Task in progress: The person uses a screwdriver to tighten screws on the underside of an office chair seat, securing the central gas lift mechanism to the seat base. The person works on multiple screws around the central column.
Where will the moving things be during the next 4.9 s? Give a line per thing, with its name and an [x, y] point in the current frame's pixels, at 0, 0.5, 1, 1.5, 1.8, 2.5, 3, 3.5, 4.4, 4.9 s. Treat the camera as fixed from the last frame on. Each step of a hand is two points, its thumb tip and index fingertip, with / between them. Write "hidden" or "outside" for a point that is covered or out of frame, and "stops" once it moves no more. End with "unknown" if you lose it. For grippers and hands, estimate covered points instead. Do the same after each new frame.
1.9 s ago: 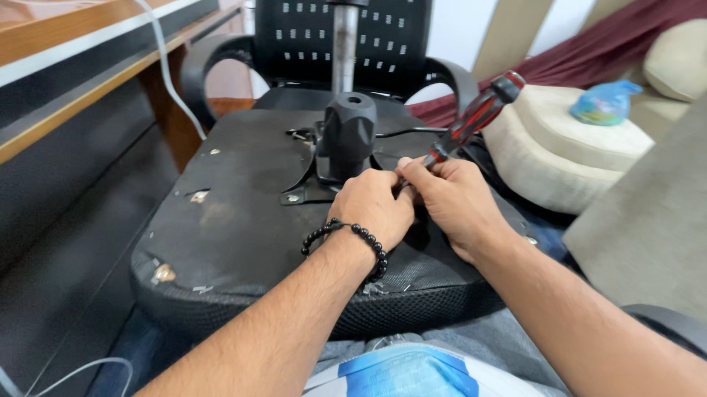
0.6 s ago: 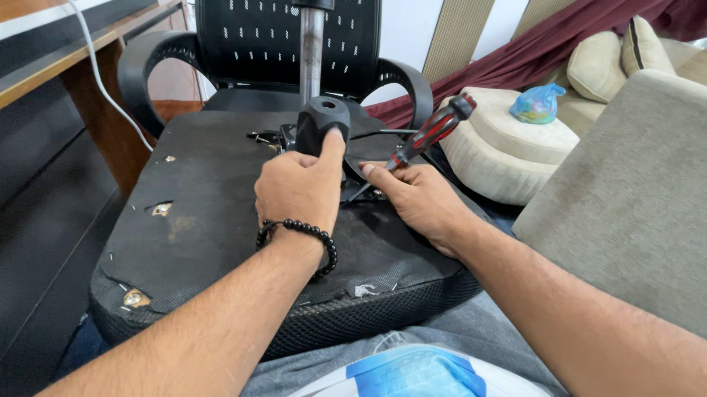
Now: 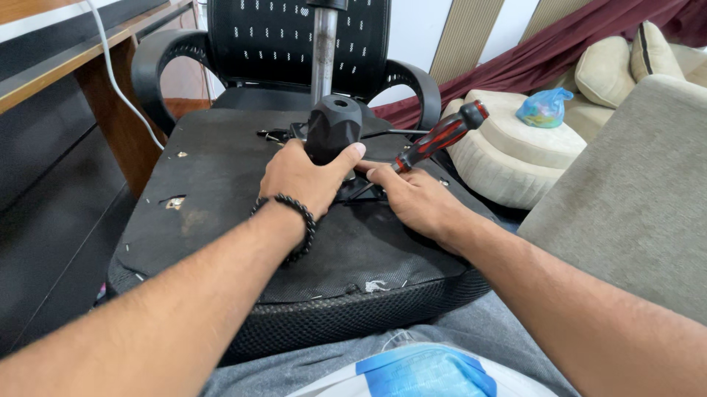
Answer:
red and black screwdriver: [431, 143] [437, 147] [414, 138] [376, 132] [375, 148] [403, 145] [411, 120] [442, 108] [503, 56] [384, 21]
left hand: [361, 150]/[322, 166] [354, 146]/[336, 157] [349, 148]/[327, 158] [343, 147]/[321, 152] [347, 134]/[325, 146] [384, 99]/[366, 156] [364, 117]/[329, 152] [367, 123]/[333, 153] [378, 128]/[316, 76] [362, 79]/[352, 78]
right hand: [378, 173]/[360, 169] [383, 167]/[360, 158] [386, 178]/[364, 170] [385, 172]/[367, 161] [385, 178]/[375, 179] [413, 183]/[409, 190] [404, 141]/[402, 171] [443, 107]/[427, 143] [482, 39]/[456, 60] outside/[383, 20]

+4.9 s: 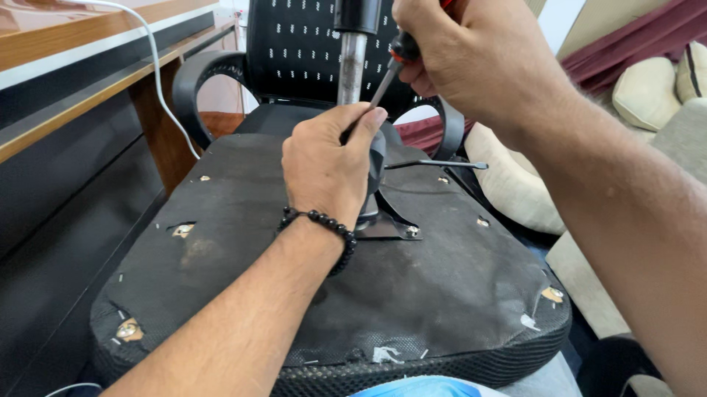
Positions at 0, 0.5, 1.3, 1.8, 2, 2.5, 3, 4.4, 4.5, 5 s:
red and black screwdriver: [407, 46] [406, 43] [419, 45] [376, 42] [374, 38] [395, 29] [394, 32] [394, 39] stops
left hand: [382, 107]/[371, 106] [377, 117]/[372, 114] [380, 106]/[373, 126] [364, 99]/[366, 127] [376, 112]/[369, 115] [370, 108]/[366, 122] [375, 117]/[368, 120] stops
right hand: outside/[405, 45] [399, 1]/[404, 33] [392, 9]/[381, 48] [368, 67]/[337, 73] [359, 74]/[339, 84] [368, 80]/[355, 78] [377, 81]/[348, 101] stops

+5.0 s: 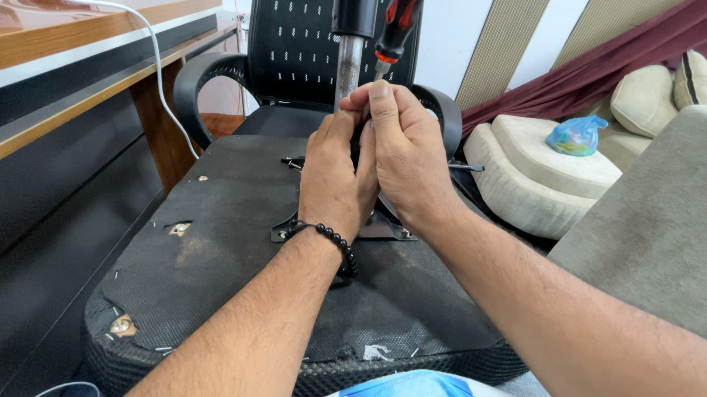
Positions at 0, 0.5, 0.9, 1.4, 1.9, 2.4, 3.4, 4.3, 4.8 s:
red and black screwdriver: [391, 44] [347, 43] [384, 39] [389, 42] [393, 47] [401, 49] [337, 51] [344, 47] [346, 52]
left hand: [377, 125]/[365, 127] [365, 115]/[366, 132] [370, 115]/[369, 133] [372, 122]/[365, 124] [369, 120]/[368, 130] [375, 122]/[366, 132] [373, 121]/[363, 132] stops
right hand: [381, 89]/[348, 106] [351, 87]/[350, 110] [376, 86]/[350, 83] [368, 90]/[368, 107] [364, 91]/[366, 107] [378, 98]/[350, 94] [347, 109]/[338, 112] [350, 107]/[337, 105] [356, 112]/[335, 116]

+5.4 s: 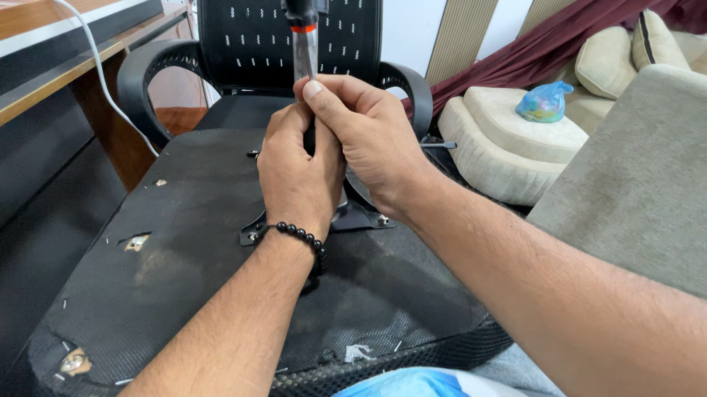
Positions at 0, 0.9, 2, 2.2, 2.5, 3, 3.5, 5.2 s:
red and black screwdriver: [302, 20] [300, 37] [344, 22] [331, 30] [341, 35] [311, 34] [336, 31] hidden
right hand: [313, 90]/[296, 92] [312, 92]/[294, 97] [327, 78]/[321, 92] [316, 85]/[323, 100] [317, 89]/[328, 97] [317, 91]/[306, 93] [315, 83]/[322, 95] unknown

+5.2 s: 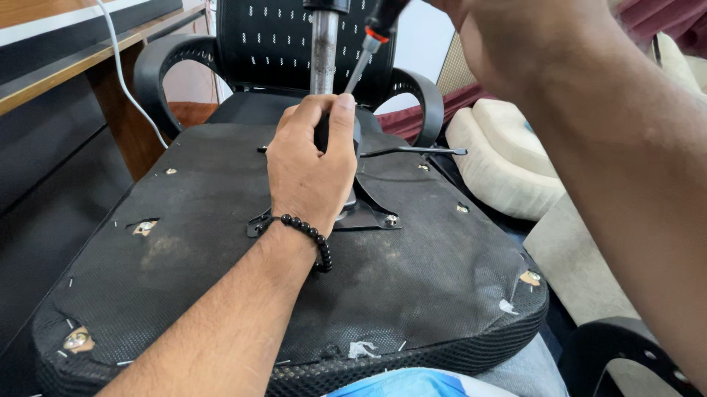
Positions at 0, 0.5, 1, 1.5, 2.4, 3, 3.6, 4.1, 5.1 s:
left hand: [349, 97]/[345, 106] [341, 96]/[347, 109] [340, 94]/[347, 108] [339, 99]/[344, 110] [338, 100]/[346, 108] [337, 98]/[347, 109] [334, 97]/[344, 107] [345, 98]/[342, 101] [345, 100]/[344, 105]

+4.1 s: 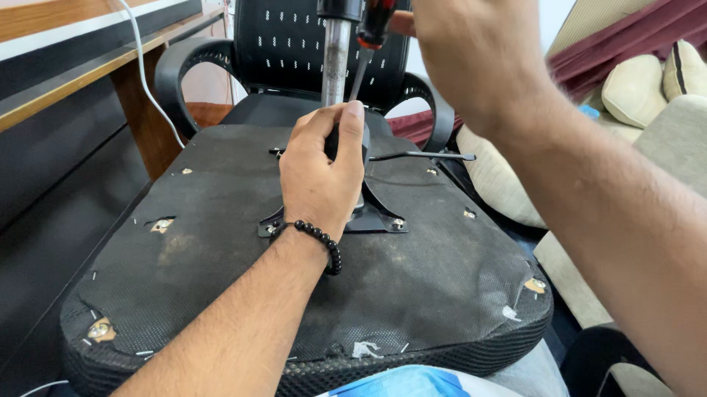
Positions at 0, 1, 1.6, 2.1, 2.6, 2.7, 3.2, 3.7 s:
right hand: outside/[381, 3] outside outside outside unknown

